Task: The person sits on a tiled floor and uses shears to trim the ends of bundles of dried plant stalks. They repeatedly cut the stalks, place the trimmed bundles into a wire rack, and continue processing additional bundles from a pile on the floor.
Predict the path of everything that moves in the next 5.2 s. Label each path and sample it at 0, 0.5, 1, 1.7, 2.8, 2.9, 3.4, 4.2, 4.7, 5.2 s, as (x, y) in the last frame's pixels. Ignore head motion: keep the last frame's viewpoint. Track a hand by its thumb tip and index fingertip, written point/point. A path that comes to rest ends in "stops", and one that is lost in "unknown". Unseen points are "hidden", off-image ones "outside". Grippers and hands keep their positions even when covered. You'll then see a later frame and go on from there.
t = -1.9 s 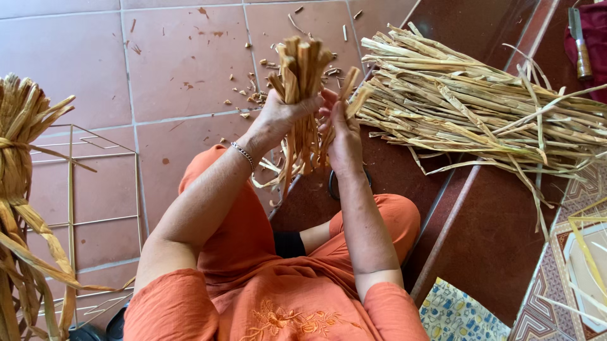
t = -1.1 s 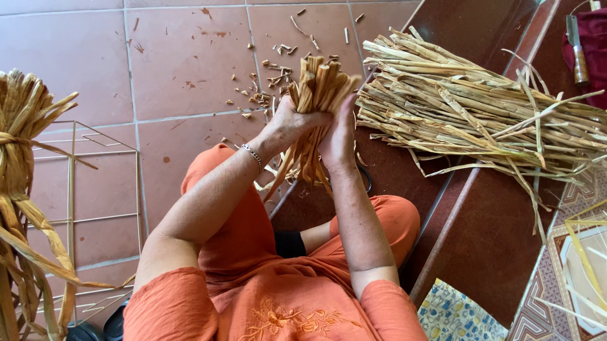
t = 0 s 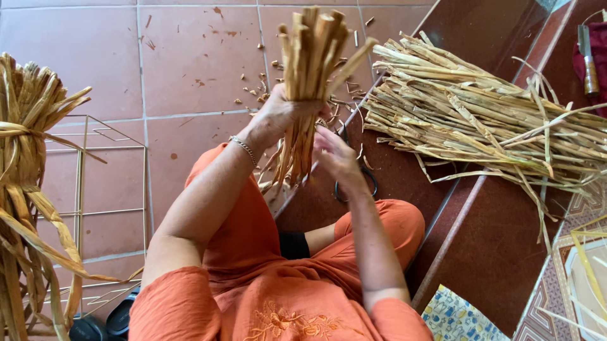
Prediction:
bundle of dried stalks: (303, 106) (284, 97) (275, 104) (287, 113) (287, 111) (287, 112) (293, 117) (294, 115) (297, 122) (295, 122)
black metal shears: (348, 166) (347, 166) (347, 164) (347, 127) (343, 131) (341, 131) (341, 127) (342, 128) (344, 123) (343, 130)
left hand: (321, 104)/(326, 101) (306, 88)/(303, 88) (295, 97)/(295, 97) (308, 113)/(300, 90) (307, 112)/(303, 103) (308, 113)/(304, 103) (312, 121)/(308, 108) (315, 119)/(310, 108) (316, 131)/(317, 116) (311, 126)/(312, 123)
right hand: (318, 152)/(323, 132) (348, 185)/(347, 174) (344, 173)/(360, 162) (350, 149)/(338, 116) (336, 158)/(334, 127) (338, 152)/(331, 124) (331, 148)/(332, 122) (341, 154)/(329, 124) (337, 146)/(333, 124) (335, 156)/(332, 126)

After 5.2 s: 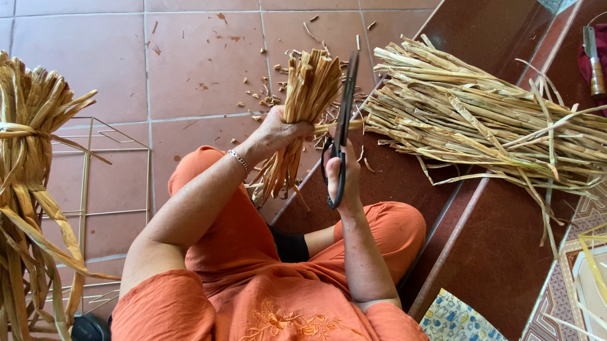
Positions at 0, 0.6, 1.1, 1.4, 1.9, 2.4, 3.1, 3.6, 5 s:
black metal shears: (341, 133) (337, 132) (344, 133) (345, 133) (353, 142) (330, 140) (345, 137) (347, 137) (342, 141)
left hand: (312, 128)/(312, 125) (319, 135)/(320, 134) (312, 108)/(312, 114) (313, 117)/(314, 123) (316, 120)/(321, 119) (319, 142)/(322, 121) (316, 128)/(317, 119) (317, 125)/(322, 119) (319, 122)/(315, 138)
right hand: (334, 159)/(332, 129) (326, 152)/(338, 124) (338, 154)/(335, 126) (340, 154)/(338, 128) (342, 166)/(342, 137) (318, 163)/(331, 133) (339, 161)/(339, 129) (340, 152)/(334, 137) (331, 164)/(341, 135)

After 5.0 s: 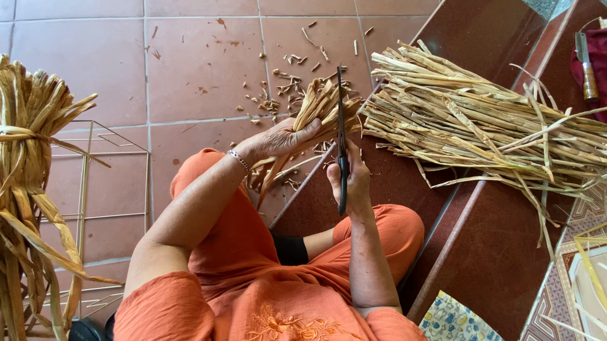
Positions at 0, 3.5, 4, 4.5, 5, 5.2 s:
bundle of dried stalks: (302, 133) (253, 78) (308, 102) (332, 118) (330, 119) (330, 110)
black metal shears: (341, 144) (349, 176) stops
tied bundle of dried stalks: (25, 178) (25, 178) (25, 178) (9, 227) outside outside
left hand: (319, 125)/(315, 141) (265, 60)/(254, 48) (297, 116)/(279, 79) (93, 189)/outside (42, 227)/outside (81, 214)/outside
right hand: (331, 166)/(340, 138) (337, 175)/(355, 160) (296, 121)/(298, 112) (315, 122)/(322, 110) (315, 125)/(321, 110) (317, 114)/(323, 100)

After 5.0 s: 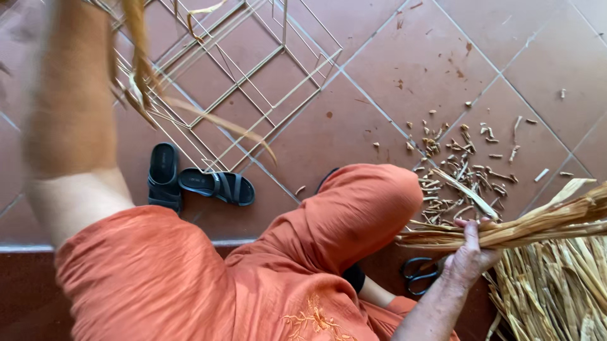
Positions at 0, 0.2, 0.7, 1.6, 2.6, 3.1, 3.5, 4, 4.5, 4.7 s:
bundle of dried stalks: (493, 235) (507, 233) (554, 228) (390, 172) (284, 57) (367, 46) (561, 226) stops
tied bundle of dried stalks: (136, 47) (109, 48) (140, 8) outside outside outside hidden hidden hidden hidden
left hand: (231, 54)/outside (258, 75)/(227, 17) (301, 55)/outside (363, 191)/(373, 169) (269, 81)/(260, 54) (270, 74)/(254, 33) unknown
right hand: (472, 221)/(491, 218) (487, 218)/(507, 217) (599, 220)/outside (508, 162)/(496, 146) (381, 64)/(374, 66) (479, 159)/(469, 155) (500, 305)/(493, 300) outside outside outside

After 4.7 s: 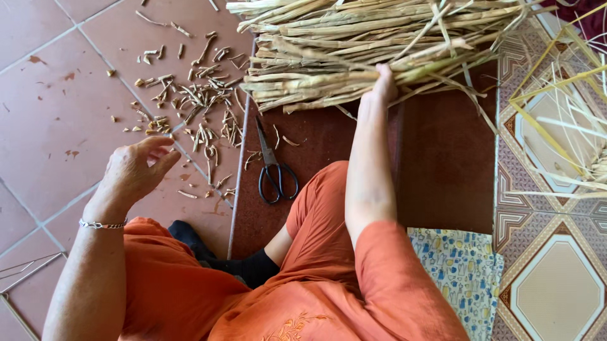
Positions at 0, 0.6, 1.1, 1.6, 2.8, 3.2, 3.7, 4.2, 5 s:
bundle of dried stalks: (389, 76) (405, 56) (364, 69) (353, 65) (184, 136) (198, 102) (155, 168) (164, 168) (161, 185)
left hand: (176, 156)/(168, 140) (254, 134)/(245, 94) (358, 111)/(347, 19) (361, 95)/(341, 19) (148, 132)/(160, 125) (212, 197)/(216, 176) (144, 127)/(141, 115) (156, 140)/(153, 132) (191, 179)/(195, 164)
right hand: (380, 63)/(381, 65) (391, 39)/(402, 22) (355, 83)/(370, 38) (360, 55)/(371, 16) (260, 83)/(242, 64) (192, 99)/(190, 74) (165, 168)/(158, 147) (176, 168)/(167, 143) (175, 204)/(163, 197)

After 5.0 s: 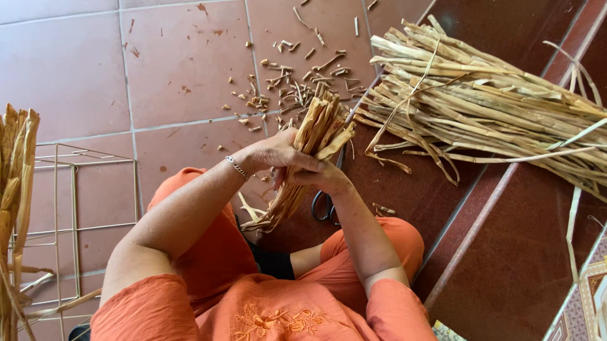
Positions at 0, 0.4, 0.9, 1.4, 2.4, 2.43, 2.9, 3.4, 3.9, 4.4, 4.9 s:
black metal shears: (332, 188) (332, 188) (332, 188) (332, 188) (332, 188) (332, 188) (351, 182) (361, 163) (336, 125) (332, 123) (337, 128)
bundle of dried stalks: (303, 159) (295, 140) (310, 154) (291, 135) (286, 123) (285, 121) (268, 110) (271, 114) (277, 121) stops
left hand: (317, 167)/(319, 158) (316, 136)/(320, 130) (326, 168)/(330, 125) (312, 128)/(313, 111) (304, 116)/(310, 114) (302, 113)/(307, 112) (286, 101)/(287, 98) (290, 106)/(287, 95) (296, 118)/(297, 110) (297, 121)/(297, 116) (297, 124)/(298, 118)
right hand: (291, 178)/(283, 168) (316, 153)/(317, 140) (369, 154)/(383, 105) (319, 149)/(347, 96) (314, 166)/(314, 162) (319, 166)/(320, 165) (343, 197)/(355, 186) (365, 162)/(356, 157) (339, 159)/(331, 115) (336, 159)/(328, 119) (329, 145)/(321, 132)

